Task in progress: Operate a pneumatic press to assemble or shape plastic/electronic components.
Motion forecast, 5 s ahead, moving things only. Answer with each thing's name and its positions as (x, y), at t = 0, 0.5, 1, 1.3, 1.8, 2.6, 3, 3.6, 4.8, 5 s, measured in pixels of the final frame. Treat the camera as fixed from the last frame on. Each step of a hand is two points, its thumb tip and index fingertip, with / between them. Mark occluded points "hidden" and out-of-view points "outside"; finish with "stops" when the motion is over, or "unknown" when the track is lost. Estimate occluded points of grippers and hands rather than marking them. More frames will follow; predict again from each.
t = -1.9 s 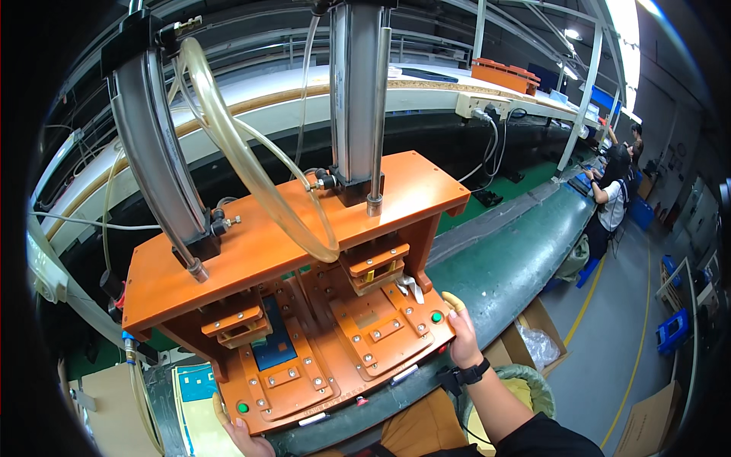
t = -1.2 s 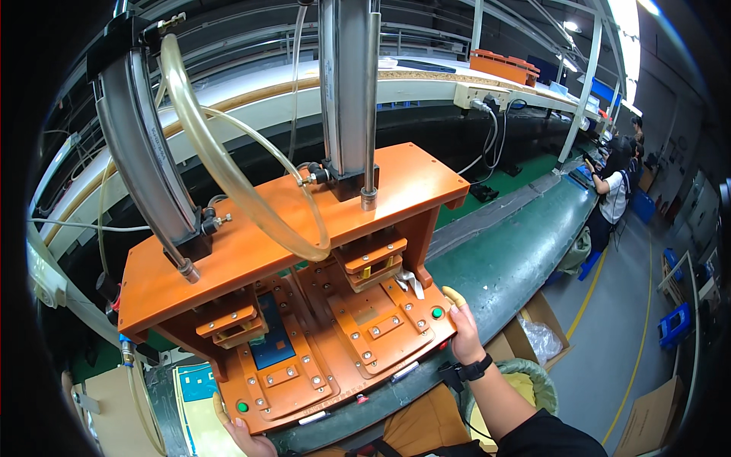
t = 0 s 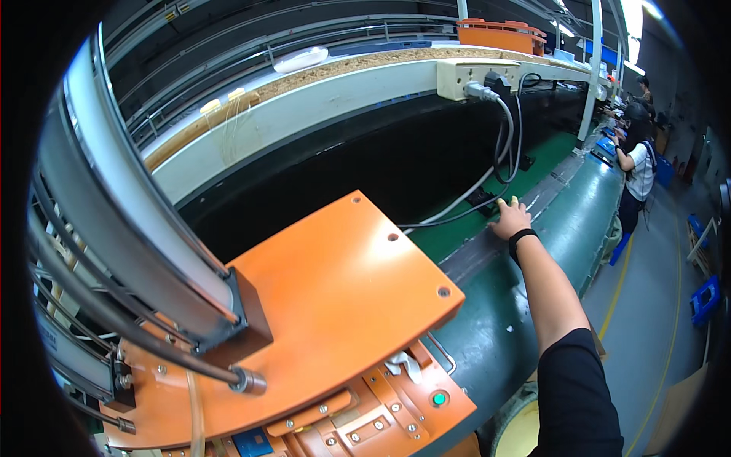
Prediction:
black plastic phone frame: (484, 203) (494, 214) outside outside outside outside stops
blue adhesive film: (205, 447) (205, 447) (205, 447) (205, 447) (205, 447) (205, 447) (196, 448) outside outside outside
yellow backing sheet: outside outside outside outside outside outside outside outside (536, 430) outside
left hand: outside outside outside/(229, 456) outside/(232, 455) outside/(234, 454) outside outside outside outside outside
right hand: (493, 226)/(499, 199) (496, 206)/(497, 202) outside outside outside outside outside outside (556, 428)/(558, 431) (505, 431)/(507, 421)

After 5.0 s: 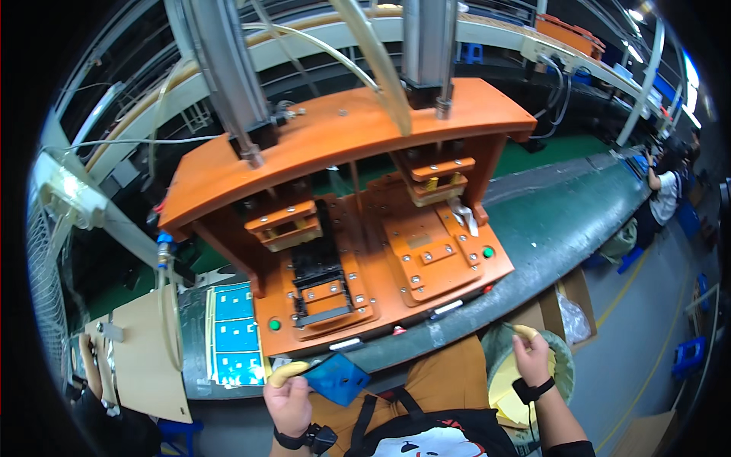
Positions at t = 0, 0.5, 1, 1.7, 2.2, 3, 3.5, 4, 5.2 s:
black plastic phone frame: (319, 276) (316, 274) (557, 219) hidden hidden hidden hidden hidden hidden
black plastic phone frame: hidden hidden hidden hidden hidden hidden (542, 174) (439, 334) (309, 265)
blue adhesive film: (337, 378) (310, 367) (320, 286) (307, 263) (312, 257) (319, 262) (319, 262) (319, 262) hidden
left hand: (300, 377)/(299, 364) (280, 352)/(283, 336) (287, 256)/(284, 239) (289, 239)/(287, 224) (299, 255)/(291, 240) (252, 340)/(240, 325) (256, 338)/(252, 321) (269, 335)/(267, 317) (277, 331)/(265, 313)
right hand: (513, 343)/(517, 335) (345, 306)/(334, 294) (591, 253)/(583, 246) (485, 190)/(481, 195) (482, 190)/(480, 194) (511, 158)/(510, 149) (544, 165)/(540, 160) (528, 407)/(519, 395) (322, 339)/(304, 291)

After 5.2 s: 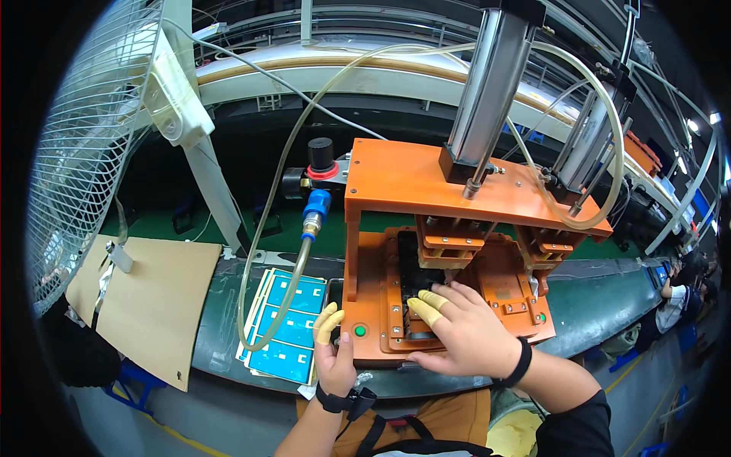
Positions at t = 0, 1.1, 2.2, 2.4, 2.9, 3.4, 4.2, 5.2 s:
black plastic phone frame: (420, 286) (427, 302) (427, 302) (427, 302) (547, 332) (544, 268) hidden hidden
blue adhesive film: (281, 360) (292, 367) (165, 340) (236, 383) (403, 330) (383, 279) (399, 275) (423, 278)
yellow backing sheet with blue films: (291, 326) (295, 334) (319, 328) stops
left hand: (345, 335)/(341, 314) (316, 398)/(314, 383) (150, 348)/(157, 338) (203, 375)/(203, 358) (387, 291)/(390, 264) (363, 256)/(361, 242) (386, 272)/(381, 252) (336, 339)/(319, 314)
right hand: (416, 353)/(418, 308) (326, 386)/(318, 387) (346, 407)/(339, 390) (432, 354)/(439, 332) (602, 336)/(593, 331) (555, 278)/(544, 278) (533, 270)/(529, 275) (544, 326)/(540, 308)

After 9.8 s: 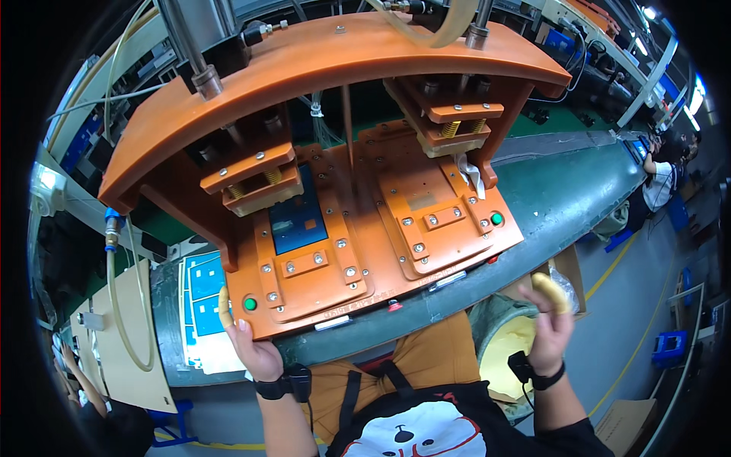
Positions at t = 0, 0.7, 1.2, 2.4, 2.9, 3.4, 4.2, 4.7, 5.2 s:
black plastic phone frame: hidden hidden hidden hidden (577, 161) (378, 312) (282, 237) (292, 252) (292, 252)
left hand: (241, 321)/(226, 288) (233, 321)/(223, 291) (226, 323)/(222, 293) unknown
right hand: (537, 316)/(544, 280) (473, 311)/(470, 298) (488, 347)/(484, 333) (520, 124)/(518, 123) (586, 158)/(582, 146) (474, 408)/(437, 413) (316, 312)/(294, 247) (267, 395)/(243, 341) (267, 364)/(264, 358)

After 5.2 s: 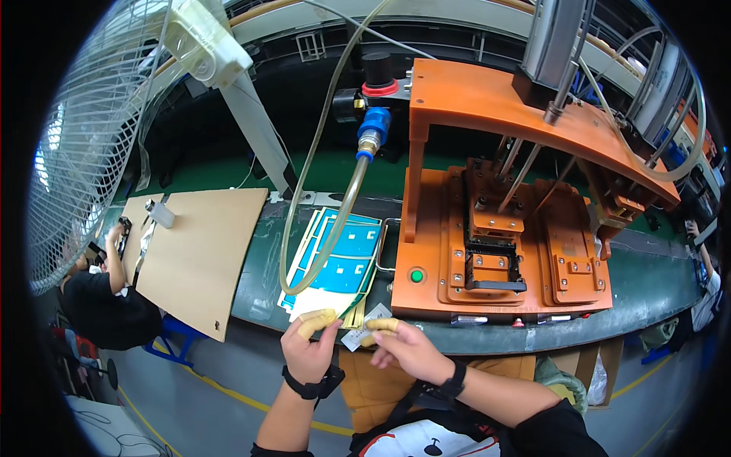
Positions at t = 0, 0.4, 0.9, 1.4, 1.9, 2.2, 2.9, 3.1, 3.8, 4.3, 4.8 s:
black plastic phone frame: (493, 254) (493, 254) (493, 254) (493, 254) (562, 280) (628, 270) hidden hidden hidden hidden hidden
black plastic phone frame: hidden hidden hidden hidden hidden hidden (648, 214) (648, 214) (648, 214) (631, 210) (651, 227)
blue adhesive film: (340, 274) (329, 303) (299, 315) (268, 327) (465, 277) (467, 252) (455, 217) (459, 217) (521, 222) stops
yellow backing sheet with blue films: (338, 278) (328, 304) (334, 296) (357, 296) (357, 296) (357, 296) (357, 296) (357, 296) hidden hidden hidden
left hand: (338, 326)/(333, 319) (352, 350)/(345, 332) (262, 263)/(265, 265) (232, 328)/(240, 314) (436, 243)/(441, 231) (447, 205)/(446, 192) (430, 191)/(430, 179) (429, 196)/(431, 184) (404, 274)/(400, 247) (352, 292)/(332, 268) (367, 284)/(354, 260)
right hand: (374, 335)/(365, 330) (351, 334)/(339, 321) (351, 321)/(345, 312) (445, 372)/(434, 338) (612, 298)/(611, 293) (652, 304)/(648, 296) (593, 225)/(587, 228) (593, 226)/(587, 228) (595, 222)/(590, 223) (629, 231)/(629, 224) (654, 237)/(656, 232)

